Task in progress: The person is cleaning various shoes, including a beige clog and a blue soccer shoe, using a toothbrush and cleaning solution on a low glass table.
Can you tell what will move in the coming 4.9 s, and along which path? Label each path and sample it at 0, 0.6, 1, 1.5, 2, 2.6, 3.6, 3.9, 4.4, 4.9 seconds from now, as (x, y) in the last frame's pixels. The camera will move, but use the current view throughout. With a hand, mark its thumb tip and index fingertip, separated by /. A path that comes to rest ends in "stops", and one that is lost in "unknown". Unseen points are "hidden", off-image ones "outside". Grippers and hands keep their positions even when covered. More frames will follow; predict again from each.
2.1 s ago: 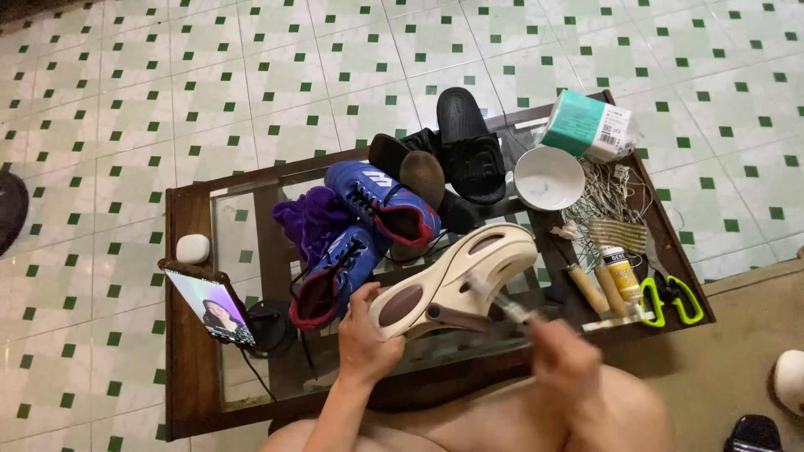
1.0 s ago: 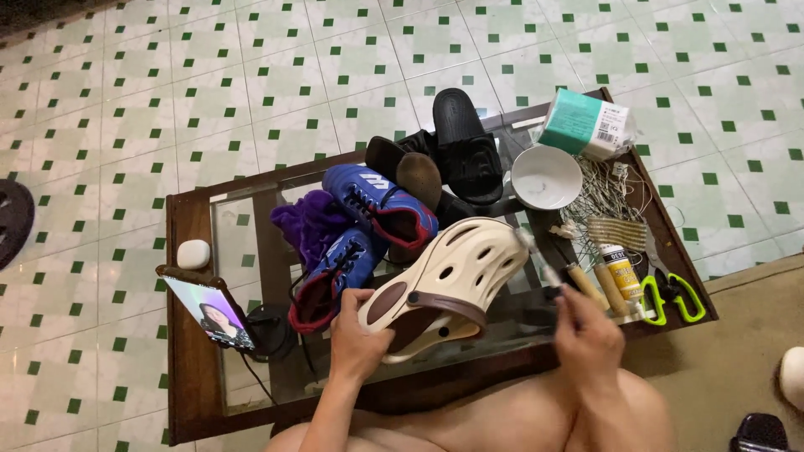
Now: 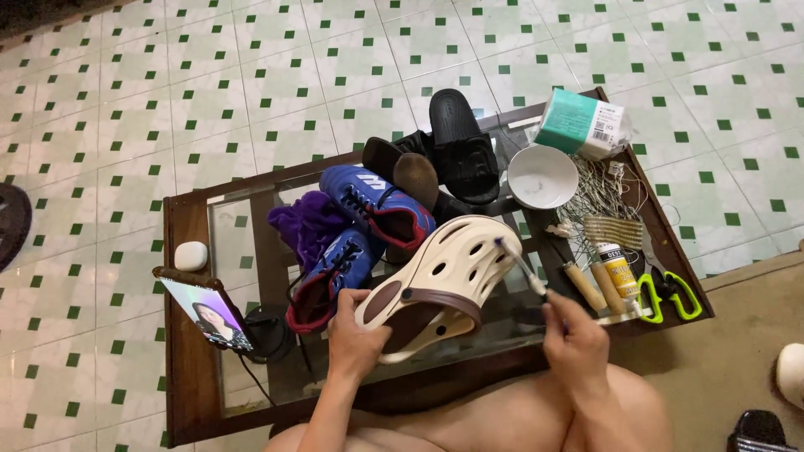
beige clog with brown strap: (438, 285) (437, 285) (437, 285) (437, 286) (438, 291) (443, 304) (448, 296) (446, 290) (451, 293) (445, 291)
white and blue toothbrush: (536, 284) (540, 279) (519, 297) (533, 291) (515, 315) (523, 313) (517, 317) (523, 318) (555, 295) (516, 318)
left hand: (383, 330)/(370, 301) (384, 329)/(369, 301) (382, 329)/(369, 299) (382, 329)/(368, 301) (384, 330)/(370, 304) (389, 337)/(381, 321) (442, 369)/(386, 293) (433, 356)/(386, 288) (432, 350)/(389, 291) (421, 347)/(387, 290)
right hand: (547, 317)/(544, 299) (550, 308)/(554, 296) (541, 328)/(529, 311) (549, 314)/(546, 301) (536, 330)/(525, 319) (548, 347)/(537, 325) (536, 344)/(531, 324) (543, 342)/(539, 322) (572, 323)/(572, 309) (545, 337)/(532, 324)

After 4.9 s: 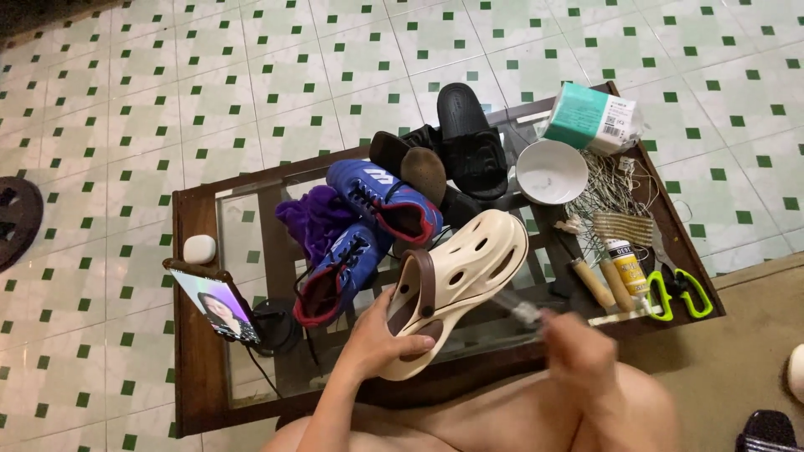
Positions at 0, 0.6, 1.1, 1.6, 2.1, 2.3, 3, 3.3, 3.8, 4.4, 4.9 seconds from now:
white and blue toothbrush: (525, 313) (568, 271) (544, 293) (562, 274) stops
right hand: (554, 333)/(541, 319) (583, 298)/(585, 286) (562, 316)/(557, 299) (572, 303)/(571, 294) stops

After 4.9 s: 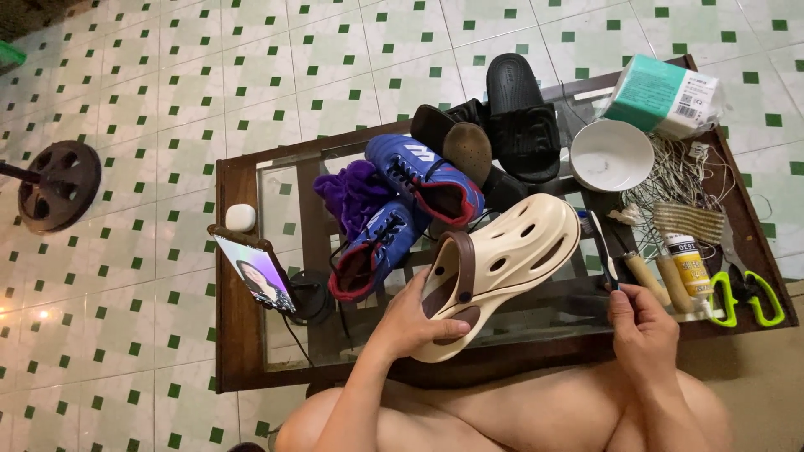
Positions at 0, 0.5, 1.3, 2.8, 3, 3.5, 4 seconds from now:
white and blue toothbrush: (611, 264) (610, 264) (612, 265) (612, 268) (615, 270) (601, 297) (608, 288)
right hand: (618, 296)/(613, 290) (618, 295)/(615, 290) (619, 296)/(617, 290) (620, 301)/(618, 294) (625, 303)/(623, 292) (620, 331)/(622, 307) (628, 319)/(627, 300)

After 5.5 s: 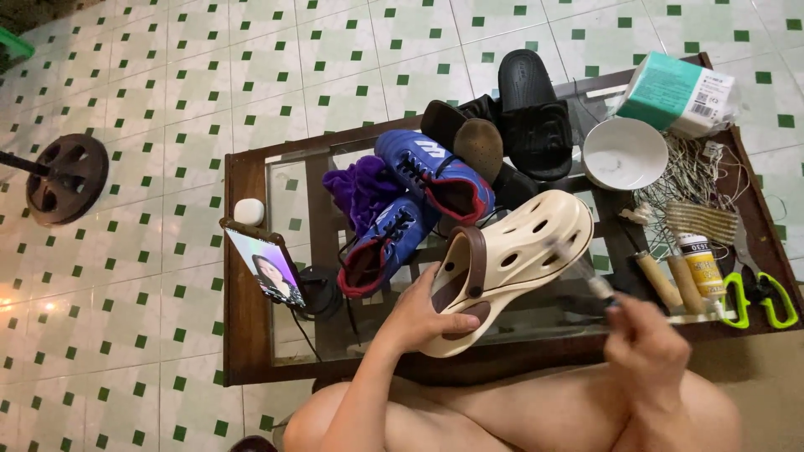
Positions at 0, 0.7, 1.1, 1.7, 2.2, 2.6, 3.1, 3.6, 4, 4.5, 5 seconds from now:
white and blue toothbrush: (599, 286) (593, 296) (600, 294) (619, 273) (613, 280) (611, 276) (626, 269) (582, 299) (593, 290) (615, 277) (573, 277)
right hand: (620, 317)/(618, 293) (612, 319)/(611, 304) (619, 318)/(616, 302) (632, 302)/(637, 291) (626, 305)/(631, 292) (626, 304)/(631, 288) (638, 298)/(641, 284) (608, 321)/(602, 306) (617, 321)/(610, 307) (633, 305)/(633, 291) (601, 306)/(594, 302)

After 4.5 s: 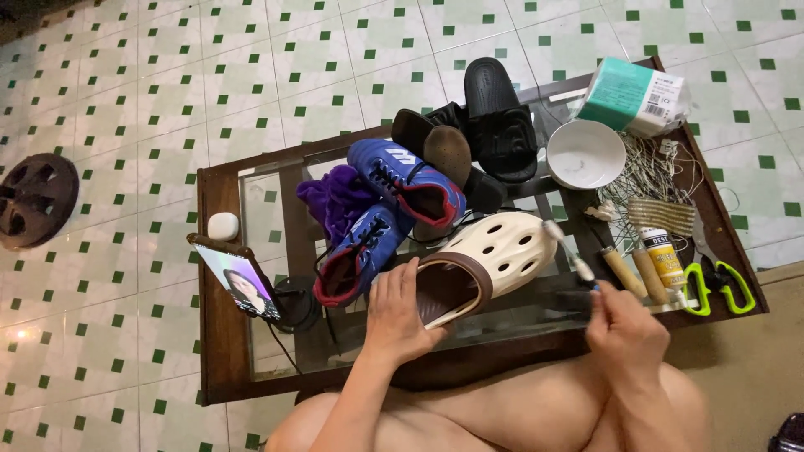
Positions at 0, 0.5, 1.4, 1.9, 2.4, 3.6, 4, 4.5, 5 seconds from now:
beige clog with brown strap: (479, 272) (479, 272) (480, 269) (478, 270) (481, 274) (490, 274) (500, 280) (469, 280) (461, 303)
white and blue toothbrush: (583, 269) (543, 271) (566, 256) (579, 262) (595, 271) (588, 253) (573, 250) (596, 259) (471, 377)
left hand: (445, 330)/(416, 260) (444, 329)/(415, 260) (443, 331)/(415, 261) (430, 333)/(399, 272) (415, 292)/(435, 298) (431, 291)/(450, 300) (455, 343)/(440, 313) (460, 353)/(408, 302) (455, 419)/(374, 321)
right hand: (601, 295)/(600, 282) (570, 297)/(564, 294) (589, 279)/(585, 276) (598, 285)/(595, 278) (616, 302)/(615, 289) (600, 278)/(599, 259) (580, 275)/(569, 284) (605, 297)/(606, 279) (402, 331)/(403, 327)

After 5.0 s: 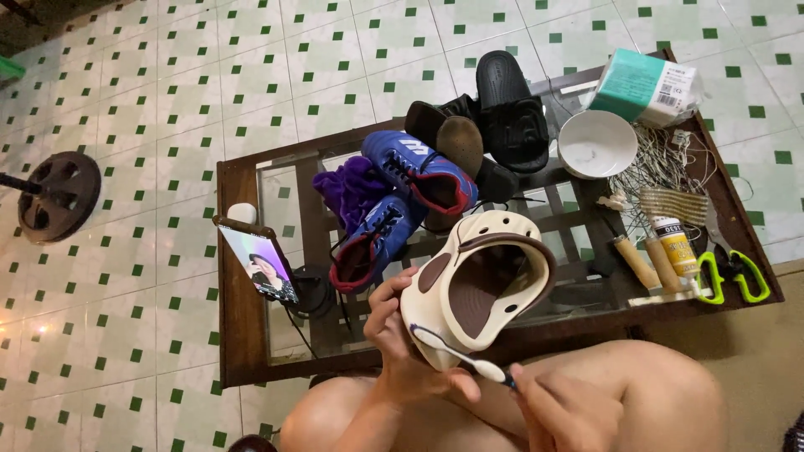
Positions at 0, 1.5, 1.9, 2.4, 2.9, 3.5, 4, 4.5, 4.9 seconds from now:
beige clog with brown strap: (477, 284) (458, 273) (454, 272) (458, 279) (460, 286) (475, 280) (472, 254) stops
white and blue toothbrush: (484, 368) (560, 290) (573, 272) (537, 291) (556, 295) (590, 273) (587, 260) (551, 291) (551, 281)
left hand: (471, 395)/(393, 300) (370, 313)/(379, 304) (365, 311)/(371, 306) (358, 310)/(367, 299) (371, 304)/(365, 279) (412, 303)/(379, 265) (417, 287)/(385, 254) (409, 296)/(385, 258) (414, 288)/(388, 258)
right hand: (415, 322)/(416, 318) (576, 321)/(578, 308) (585, 305)/(591, 289) (555, 328)/(554, 305) (569, 331)/(572, 319) (600, 308)/(605, 297) (599, 292)/(604, 276) (573, 315)/(571, 296) (574, 304)/(568, 288)

